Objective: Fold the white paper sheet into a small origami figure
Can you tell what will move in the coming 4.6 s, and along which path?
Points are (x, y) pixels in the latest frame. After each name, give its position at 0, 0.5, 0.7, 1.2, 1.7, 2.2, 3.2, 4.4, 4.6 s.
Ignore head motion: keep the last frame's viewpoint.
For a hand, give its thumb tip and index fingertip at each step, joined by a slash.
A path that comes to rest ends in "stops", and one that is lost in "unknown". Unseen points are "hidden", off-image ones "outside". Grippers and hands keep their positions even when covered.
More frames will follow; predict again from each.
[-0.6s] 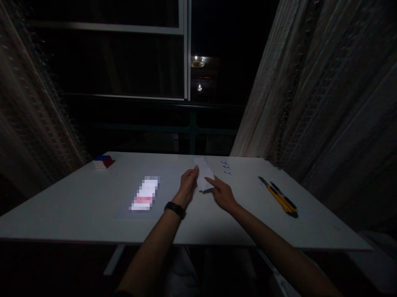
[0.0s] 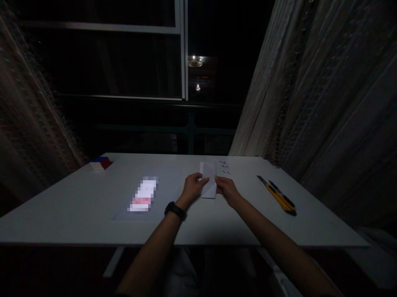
left hand: (209, 178)/(206, 181) (209, 182)/(207, 179) (208, 182)/(206, 178) (211, 186)/(212, 182) (214, 189)/(215, 184) (210, 178)/(209, 179) (205, 176)/(205, 173) (208, 178)/(207, 173) (209, 177)/(206, 173)

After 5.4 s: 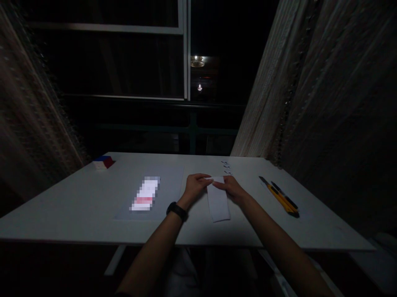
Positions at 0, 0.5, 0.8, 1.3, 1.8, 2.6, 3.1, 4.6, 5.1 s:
folded white paper sheet: (218, 198) (218, 199) (221, 200) (224, 201) (225, 202) (222, 198) (220, 198) (217, 194) (216, 192)
left hand: (214, 181)/(212, 178) (214, 181)/(212, 177) (213, 183)/(214, 176) (214, 184)/(214, 178) (214, 185)/(214, 179) (211, 181)/(211, 177) (212, 180)/(210, 175) (209, 177)/(209, 175) (207, 175)/(206, 173)
right hand: (215, 185)/(212, 184) (216, 184)/(212, 183) (217, 184)/(213, 182) (217, 185)/(213, 182) (217, 186)/(214, 183) (216, 182)/(216, 183) (216, 182)/(214, 182) (219, 174)/(219, 181) (217, 175)/(218, 183)

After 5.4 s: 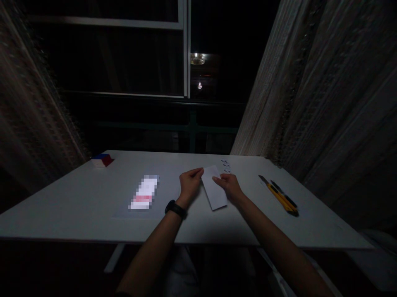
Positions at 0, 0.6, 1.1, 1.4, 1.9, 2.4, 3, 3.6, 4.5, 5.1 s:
folded white paper sheet: (214, 187) (211, 173) (206, 172) (206, 172) (206, 172) (203, 172) (202, 172) (200, 171) stops
left hand: (204, 171)/(203, 169) (205, 174)/(205, 166) (199, 171)/(198, 166) (200, 170)/(198, 167) (200, 170)/(199, 166) (196, 169)/(195, 166) (195, 169)/(194, 166) (192, 169)/(191, 166) stops
right hand: (214, 178)/(216, 183) (214, 167)/(214, 172) (208, 168)/(207, 173) (209, 168)/(208, 171) (209, 168)/(209, 170) (205, 172)/(206, 176) (203, 174)/(204, 179) (199, 178)/(201, 184) (197, 181)/(202, 187) (194, 187)/(199, 181)

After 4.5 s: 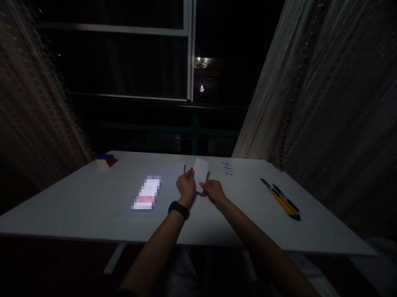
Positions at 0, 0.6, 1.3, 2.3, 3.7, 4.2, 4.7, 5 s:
folded white paper sheet: (200, 174) (200, 173) (200, 173) (208, 177) (208, 182) (208, 184) (207, 187) (208, 188)
left hand: (193, 172)/(192, 169) (192, 171)/(191, 169) (192, 170)/(192, 167) (200, 173)/(200, 169) (207, 174)/(206, 176) (208, 175)/(205, 178) stops
right hand: (198, 183)/(204, 189) (196, 189)/(200, 183) (196, 186)/(202, 193) (209, 176)/(214, 181) (212, 176)/(218, 180) stops

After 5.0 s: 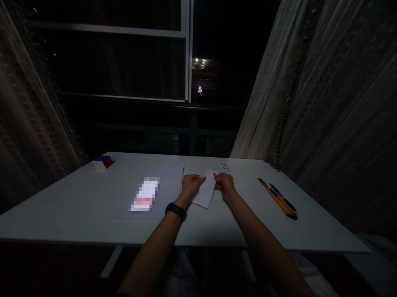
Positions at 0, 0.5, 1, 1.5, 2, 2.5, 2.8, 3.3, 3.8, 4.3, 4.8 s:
folded white paper sheet: (206, 189) (207, 190) (206, 189) (206, 187) (203, 181) (201, 180) (206, 179) (214, 202) (214, 209) (212, 209) (214, 200)
left hand: (207, 178)/(203, 180) (208, 179)/(205, 182) (207, 178)/(203, 181) (212, 189)/(209, 182) (208, 183)/(204, 180) (207, 179)/(204, 176) (208, 179)/(206, 176) (210, 186)/(210, 186) (213, 202)/(211, 201) (212, 202)/(211, 202) (212, 192)/(211, 193)
right hand: (212, 174)/(218, 179) (214, 172)/(219, 178) (209, 177)/(214, 182) (211, 174)/(214, 183) (222, 168)/(221, 176) (210, 179)/(210, 180) (214, 177)/(214, 178) (219, 193)/(216, 195) (218, 198)/(213, 200) (230, 200)/(229, 202) (217, 189)/(218, 189)

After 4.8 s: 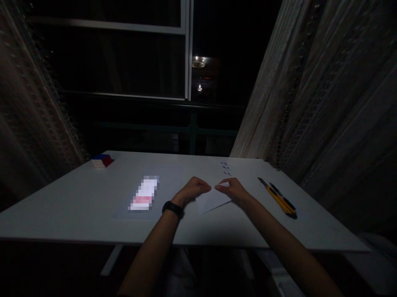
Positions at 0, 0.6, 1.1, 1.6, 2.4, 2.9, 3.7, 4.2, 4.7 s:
folded white paper sheet: (213, 199) (223, 195) (223, 188) (215, 194) (208, 174) (213, 184) (222, 186) (212, 178) (213, 177)
left hand: (212, 190)/(211, 192) (211, 191)/(211, 194) (212, 180)/(211, 176) (212, 187)/(211, 184) (202, 173)/(202, 168) (209, 179)/(209, 181) (214, 184)/(213, 188) (207, 176)/(206, 178) unknown
right hand: (217, 187)/(218, 187) (226, 182)/(229, 184) (229, 179)/(230, 181) (223, 186)/(224, 187) (214, 171)/(215, 172) (218, 175)/(218, 178) (223, 172)/(227, 180) (216, 177)/(217, 182) (216, 176)/(217, 181)

